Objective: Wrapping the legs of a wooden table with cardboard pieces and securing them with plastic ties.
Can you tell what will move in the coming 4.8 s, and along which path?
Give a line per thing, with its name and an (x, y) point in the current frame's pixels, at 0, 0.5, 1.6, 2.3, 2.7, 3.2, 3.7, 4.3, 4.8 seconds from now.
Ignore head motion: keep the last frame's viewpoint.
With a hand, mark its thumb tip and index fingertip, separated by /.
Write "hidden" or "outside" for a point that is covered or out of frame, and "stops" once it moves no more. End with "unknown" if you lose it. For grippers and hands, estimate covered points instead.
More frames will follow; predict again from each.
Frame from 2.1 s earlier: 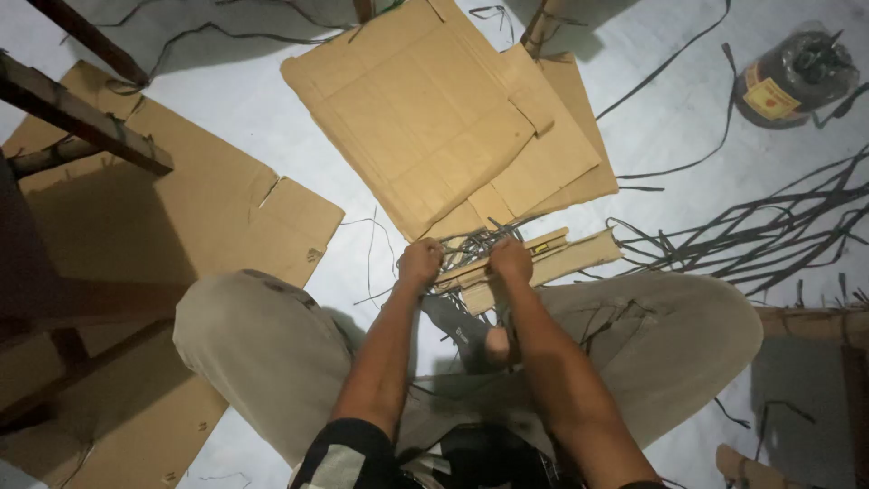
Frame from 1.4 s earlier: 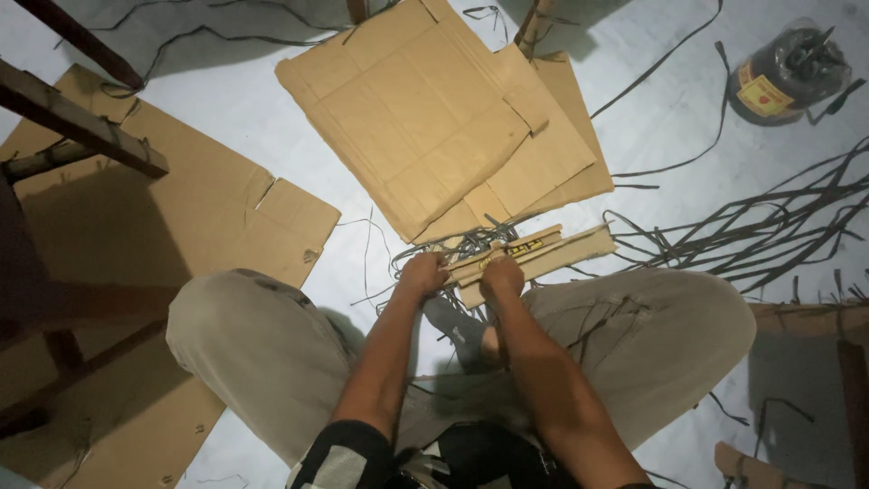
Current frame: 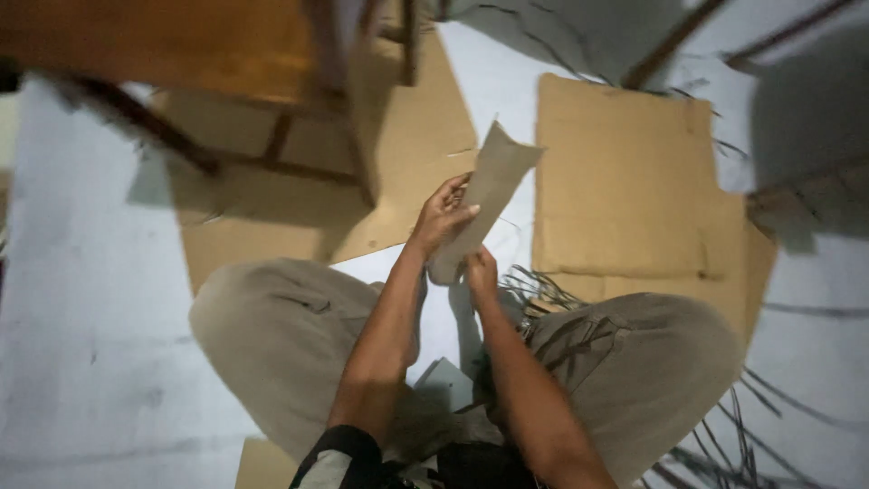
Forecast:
long brown cardboard strip: (482, 201) (376, 164) (334, 173) (338, 182) (347, 172) stops
left hand: (481, 211)/(470, 177) (395, 208)/(361, 186) (339, 198)/(332, 180) (352, 235)/(342, 228) (410, 248)/(410, 240) (504, 272)/(509, 274) (553, 334)/(564, 311) (566, 342)/(567, 337) (596, 335)/(591, 333)
right hand: (468, 253)/(464, 254) (380, 214)/(387, 176) (339, 193)/(347, 156) (326, 200)/(356, 154) (387, 214)/(406, 181) (518, 258)/(531, 244) (564, 340)/(568, 340) (575, 345)/(577, 343) (605, 341)/(603, 334)

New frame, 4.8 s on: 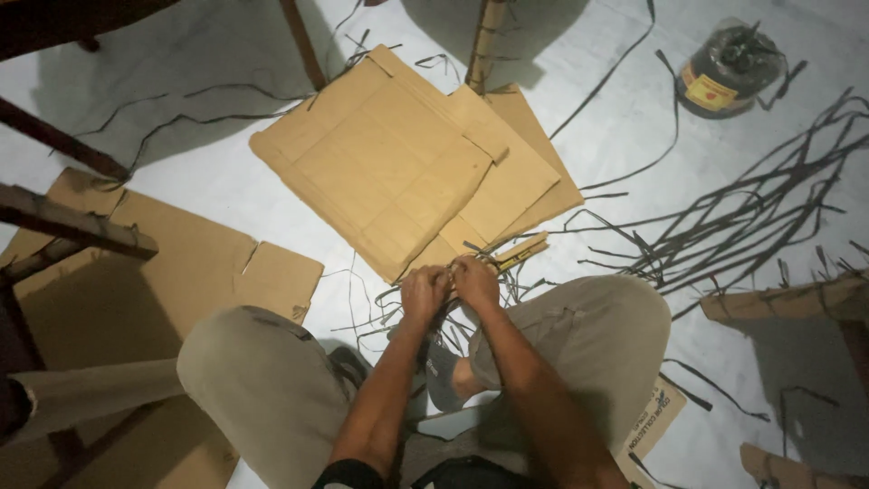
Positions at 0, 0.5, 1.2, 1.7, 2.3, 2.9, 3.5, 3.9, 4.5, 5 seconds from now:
long brown cardboard strip: (109, 391) (109, 391) (109, 391) (109, 391) (79, 415) outside outside stops
black plastic tie: (449, 276) (384, 232) (221, 269) (180, 374) (63, 407) (91, 434) (85, 428) (52, 428) (57, 456) (84, 448)
left hand: (447, 276)/(446, 276) (366, 238)/(367, 237) (216, 334)/(221, 333) (170, 400)/(174, 409) (54, 449)/(102, 432) (68, 450)/(36, 450) (87, 438)/outside (77, 453)/(63, 456) outside (100, 445)/(112, 437)
right hand: (458, 272)/(456, 264) (404, 238)/(406, 234) (258, 207)/(263, 213) (154, 337)/(153, 333) (85, 388)/(76, 394) (70, 441)/(52, 434) (76, 418)/(60, 414) (62, 424)/(40, 425) (79, 438)/(74, 402) (96, 435)/(105, 432)

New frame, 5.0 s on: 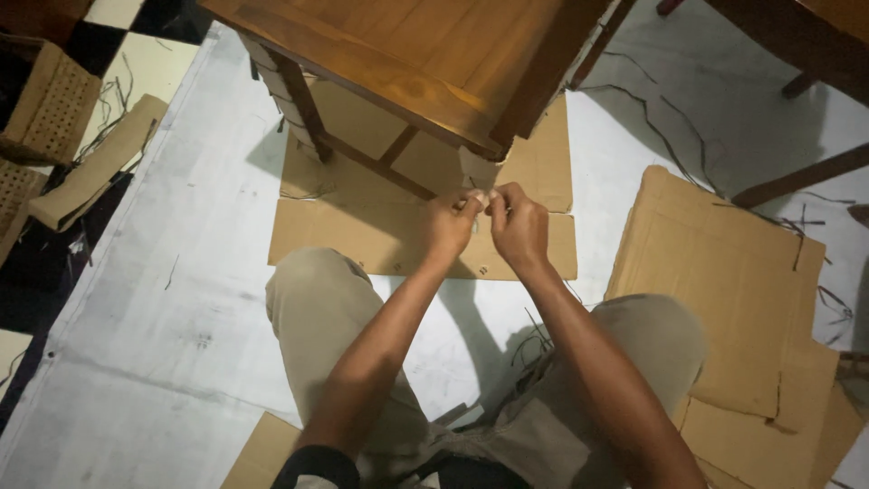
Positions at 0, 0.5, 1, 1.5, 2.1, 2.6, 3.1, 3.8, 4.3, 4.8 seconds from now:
left hand: (482, 201)/(480, 204) (487, 194)/(483, 195) (492, 207)/(485, 204) (474, 203)/(469, 196) (474, 195)/(470, 212) (466, 184)/(474, 192) (472, 188)/(475, 189) (480, 197)/(478, 188) (475, 198)/(475, 200) (457, 204)/(451, 208)
right hand: (495, 197)/(493, 200) (488, 228)/(489, 225) (507, 198)/(506, 194) (484, 199)/(486, 201) (485, 207)/(482, 198) (481, 200)/(482, 198) (492, 195)/(498, 190) (490, 204)/(489, 196) (505, 200)/(503, 190) (501, 186)/(504, 181)

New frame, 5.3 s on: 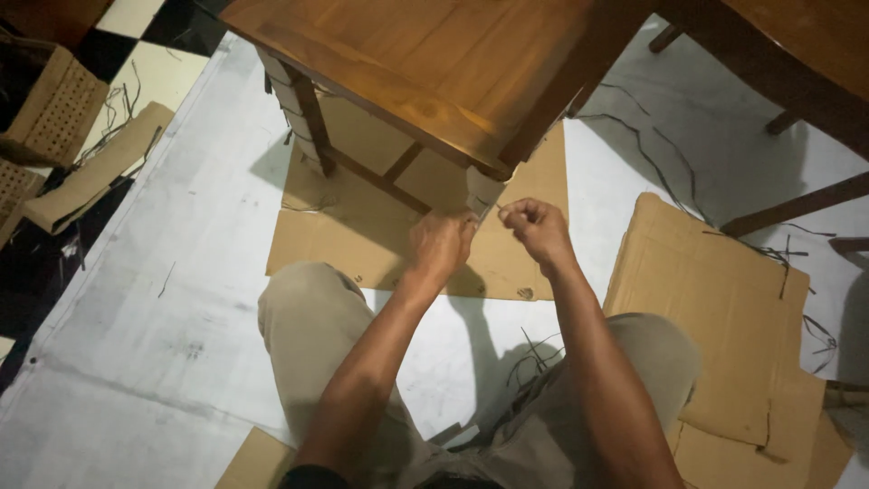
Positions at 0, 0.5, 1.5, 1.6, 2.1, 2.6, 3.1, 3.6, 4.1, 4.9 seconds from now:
left hand: (470, 225)/(470, 225) (492, 211)/(479, 215) (483, 209)/(488, 206) (484, 210)/(491, 206) (491, 209)/(495, 203) (490, 209)/(494, 202) (486, 208)/(491, 201) (472, 199)/(477, 195) (489, 212)/(484, 211) (485, 199)/(482, 202)

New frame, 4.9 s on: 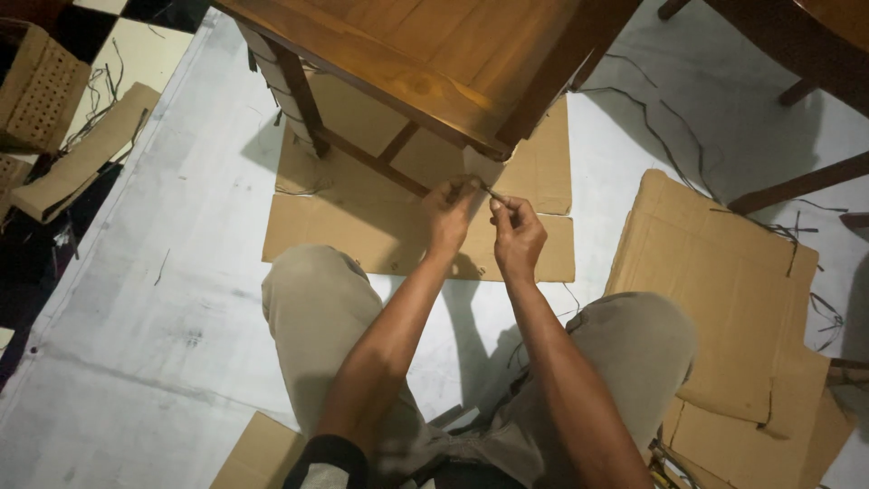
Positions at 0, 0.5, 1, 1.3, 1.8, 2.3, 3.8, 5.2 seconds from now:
left hand: (480, 182)/(478, 185) (473, 182)/(470, 182) (491, 219)/(481, 217) (481, 244)/(476, 249) (520, 305)/(519, 308) (587, 362)/(590, 366) (604, 402)/(612, 400) (621, 364)/(613, 361)
right hand: (494, 203)/(497, 200) (493, 208)/(495, 207) (489, 233)/(488, 231) (493, 247)/(493, 248) (546, 291)/(545, 291) (596, 370)/(592, 367) (626, 437)/(626, 438) (622, 374)/(643, 375)

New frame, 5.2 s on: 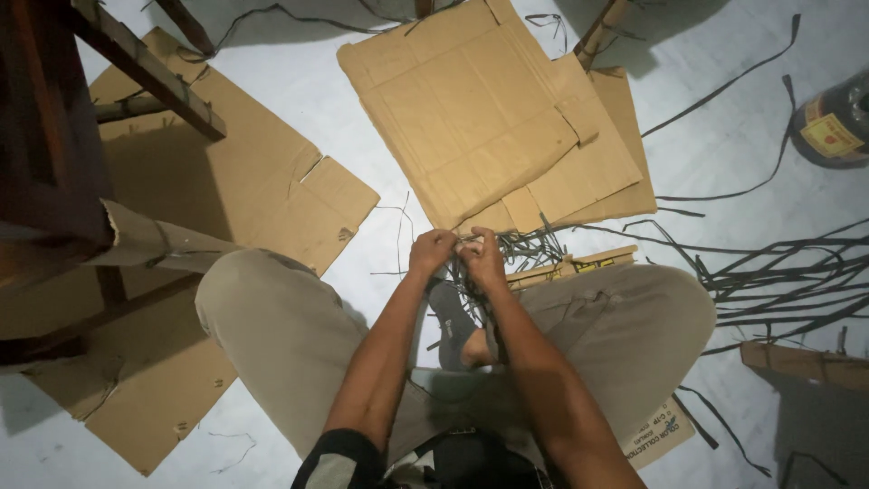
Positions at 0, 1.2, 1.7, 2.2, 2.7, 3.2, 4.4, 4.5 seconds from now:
black plastic tie: (458, 242) (365, 224) (320, 278) (258, 274) (226, 278) (206, 279) (200, 303) (199, 304)
left hand: (454, 239)/(451, 239) (315, 208)/(313, 206) (290, 252)/(289, 249) (223, 297)/(219, 295) (161, 297)/(136, 274) (144, 313)/(100, 291) (196, 305)/(201, 306) (193, 307)/(202, 312)
right hand: (457, 250)/(472, 231) (398, 230)/(398, 231) (329, 260)/(324, 252) (300, 256)/(303, 258) (194, 258)/(199, 259) (195, 265)/(177, 269) (213, 298)/(212, 294) (213, 300)/(214, 295)

